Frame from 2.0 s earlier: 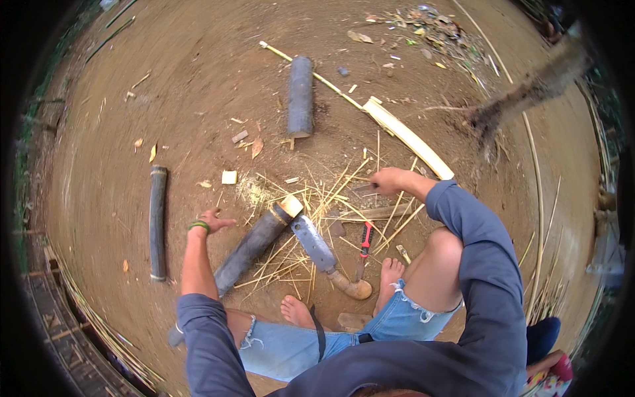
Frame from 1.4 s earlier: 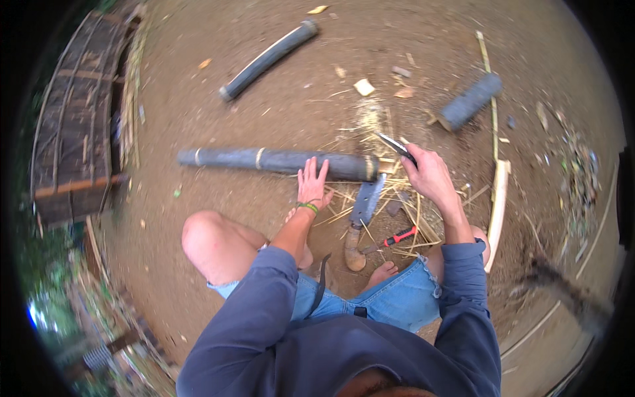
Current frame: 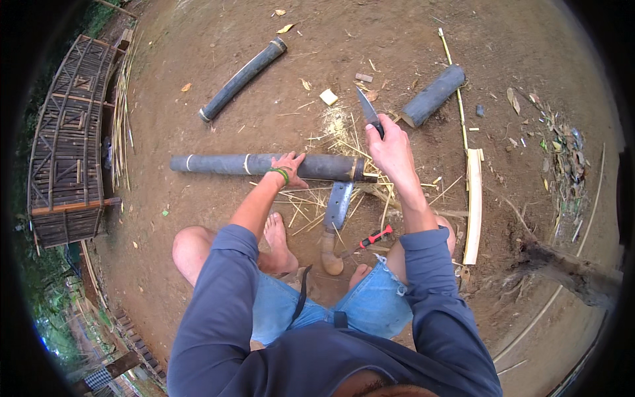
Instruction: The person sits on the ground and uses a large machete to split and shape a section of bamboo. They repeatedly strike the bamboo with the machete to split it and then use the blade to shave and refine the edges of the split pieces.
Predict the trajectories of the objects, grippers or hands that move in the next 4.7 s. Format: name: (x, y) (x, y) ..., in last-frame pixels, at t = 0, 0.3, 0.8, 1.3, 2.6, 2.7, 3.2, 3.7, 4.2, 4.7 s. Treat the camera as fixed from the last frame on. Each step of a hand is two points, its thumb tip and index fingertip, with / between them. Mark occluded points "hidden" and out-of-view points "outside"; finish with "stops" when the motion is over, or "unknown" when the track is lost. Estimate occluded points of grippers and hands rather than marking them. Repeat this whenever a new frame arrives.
small black-handled knife: (372, 116) (376, 116) (371, 112) (398, 127) (391, 211) (386, 208) (382, 195) (382, 198) (368, 200) (368, 192)
left hand: (304, 187)/(303, 154) (324, 193)/(309, 156) (325, 190)/(307, 155) (333, 187)/(314, 153) (326, 193)/(327, 162) (329, 189)/(330, 159) stops
right hand: (372, 125)/(374, 126) (377, 127)/(377, 125) (371, 124)/(371, 119) (395, 136)/(401, 129) (391, 214)/(395, 215) (385, 209)/(388, 214) (381, 198)/(380, 206) (382, 199)/(381, 206) (372, 198)/(366, 205) (365, 198)/(368, 203)

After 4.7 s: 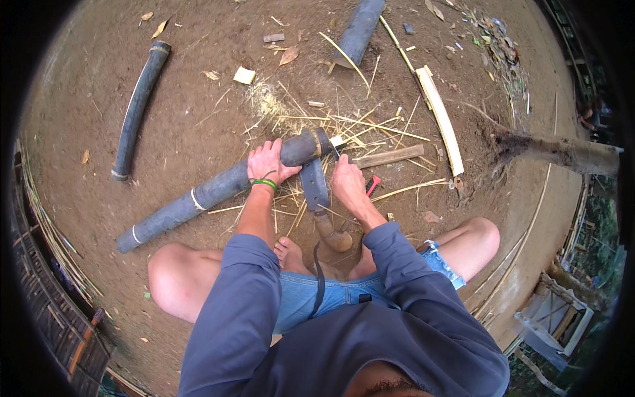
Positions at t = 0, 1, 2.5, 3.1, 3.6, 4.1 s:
small black-handled knife: (337, 155) (347, 149) (340, 150) (350, 153) (352, 155) (349, 161)
right hand: (338, 162)/(343, 165) (349, 153)/(352, 159) (345, 154)/(347, 154) (347, 153)/(350, 160) (353, 156)/(355, 161) (348, 162)/(346, 171)

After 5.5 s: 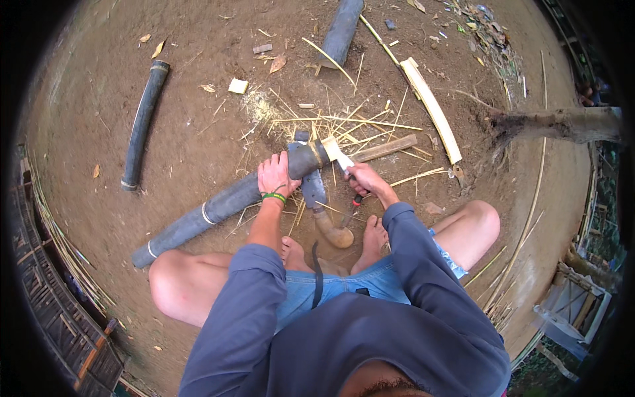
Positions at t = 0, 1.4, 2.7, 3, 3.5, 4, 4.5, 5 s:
long dark bamboo pole with a notched end: (233, 198) (232, 200) (235, 200) (238, 204) (240, 210) stops
small black-handled knife: (346, 165) (349, 160) (340, 170) (361, 151) (349, 152) (351, 154) (349, 153) (339, 160)
left hand: (296, 181)/(284, 152) (300, 179)/(284, 153) (302, 181)/(288, 155) (303, 185)/(289, 161) (304, 193)/(294, 164) stops
right hand: (346, 165)/(346, 175) (355, 166)/(360, 163) (341, 171)/(343, 175) (357, 155)/(359, 159) (351, 153)/(353, 157) (350, 154)/(350, 156) (349, 153)/(351, 159) (338, 162)/(341, 166)

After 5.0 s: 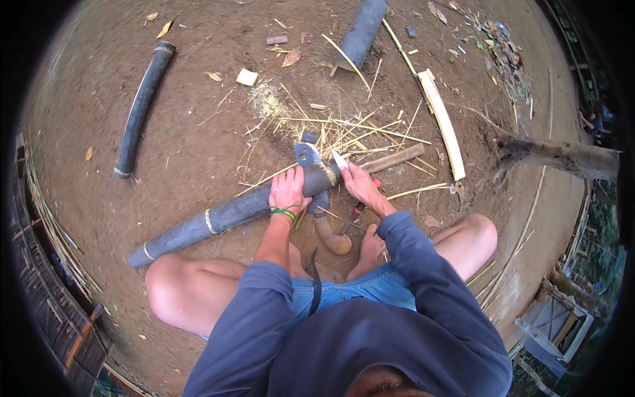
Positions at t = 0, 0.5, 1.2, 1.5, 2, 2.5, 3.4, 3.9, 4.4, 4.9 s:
long dark bamboo pole with a notched end: (238, 210) (239, 211) (238, 211) (239, 212) (236, 211) (236, 205) (232, 195) stops
small black-handled knife: (343, 166) (354, 160) (344, 165) (357, 155) (343, 168) (368, 149) (348, 149) (341, 151) (338, 158) (330, 158)
left hand: (307, 198)/(300, 167) (306, 196)/(298, 168) (308, 199)/(300, 168) (306, 197)/(298, 168) (306, 200)/(298, 168) (307, 190)/(296, 162) (308, 181)/(297, 152) stops
right hand: (343, 168)/(344, 171) (357, 162)/(359, 165) (344, 169)/(344, 169) (353, 164)/(355, 173) (348, 177)/(350, 175) (368, 156)/(371, 155) (350, 150)/(354, 151) (342, 153)/(345, 151) (340, 164)/(345, 161) (336, 164)/(335, 159)

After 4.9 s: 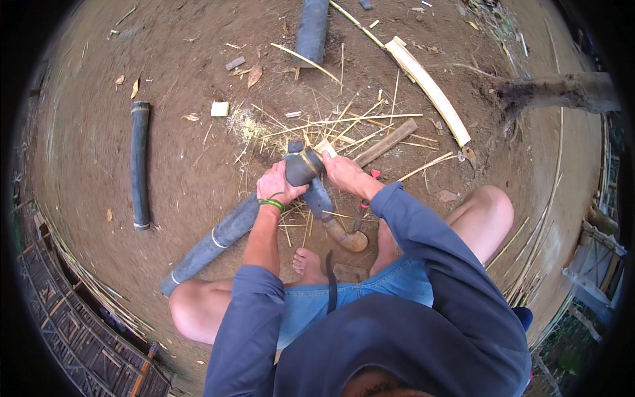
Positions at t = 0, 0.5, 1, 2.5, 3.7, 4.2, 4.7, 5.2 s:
long dark bamboo pole with a notched end: (242, 218) (239, 216) (238, 215) (243, 218) (246, 224) (241, 233) (232, 225) (241, 220)
small black-handled knife: (322, 159) (321, 160) (315, 157) (329, 163) (350, 139) (354, 116) (403, 90) (381, 89)
left hand: (305, 187)/(284, 163) (301, 186)/(281, 163) (300, 185)/(281, 165) (304, 189)/(284, 165) (306, 193)/(288, 171) (295, 196)/(279, 169) (285, 182)/(265, 159) (293, 185)/(278, 159)
right hand: (329, 164)/(329, 158) (332, 169)/(325, 154) (321, 162)/(316, 150) (332, 162)/(330, 161) (350, 149)/(354, 143) (356, 127)/(358, 122) (405, 106)/(402, 101) (389, 100)/(389, 92)

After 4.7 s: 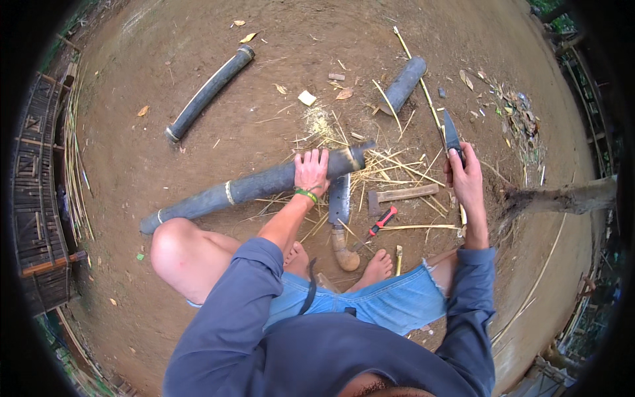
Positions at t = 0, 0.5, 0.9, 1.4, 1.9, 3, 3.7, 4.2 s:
long dark bamboo pole with a notched end: (260, 185) (266, 187) (261, 162) (255, 163) (270, 177) (329, 160) (333, 168) (334, 157)
small black-handled knife: (453, 142) (437, 141) (428, 181) (429, 182) (433, 181) (421, 189) (408, 198) (402, 209)
left hand: (324, 179)/(325, 150) (325, 187)/(325, 163) (291, 171)/(286, 141) (247, 178)/(241, 147) (259, 194)/(259, 165) (296, 183)/(289, 151) (300, 186)/(292, 160) (297, 182)/(290, 151)
right hand: (451, 151)/(449, 149) (439, 149)/(440, 146) (433, 186)/(434, 184) (437, 188)/(437, 184) (439, 187)/(439, 184) (432, 198)/(429, 196) (421, 206)/(420, 204) (413, 215)/(412, 212)

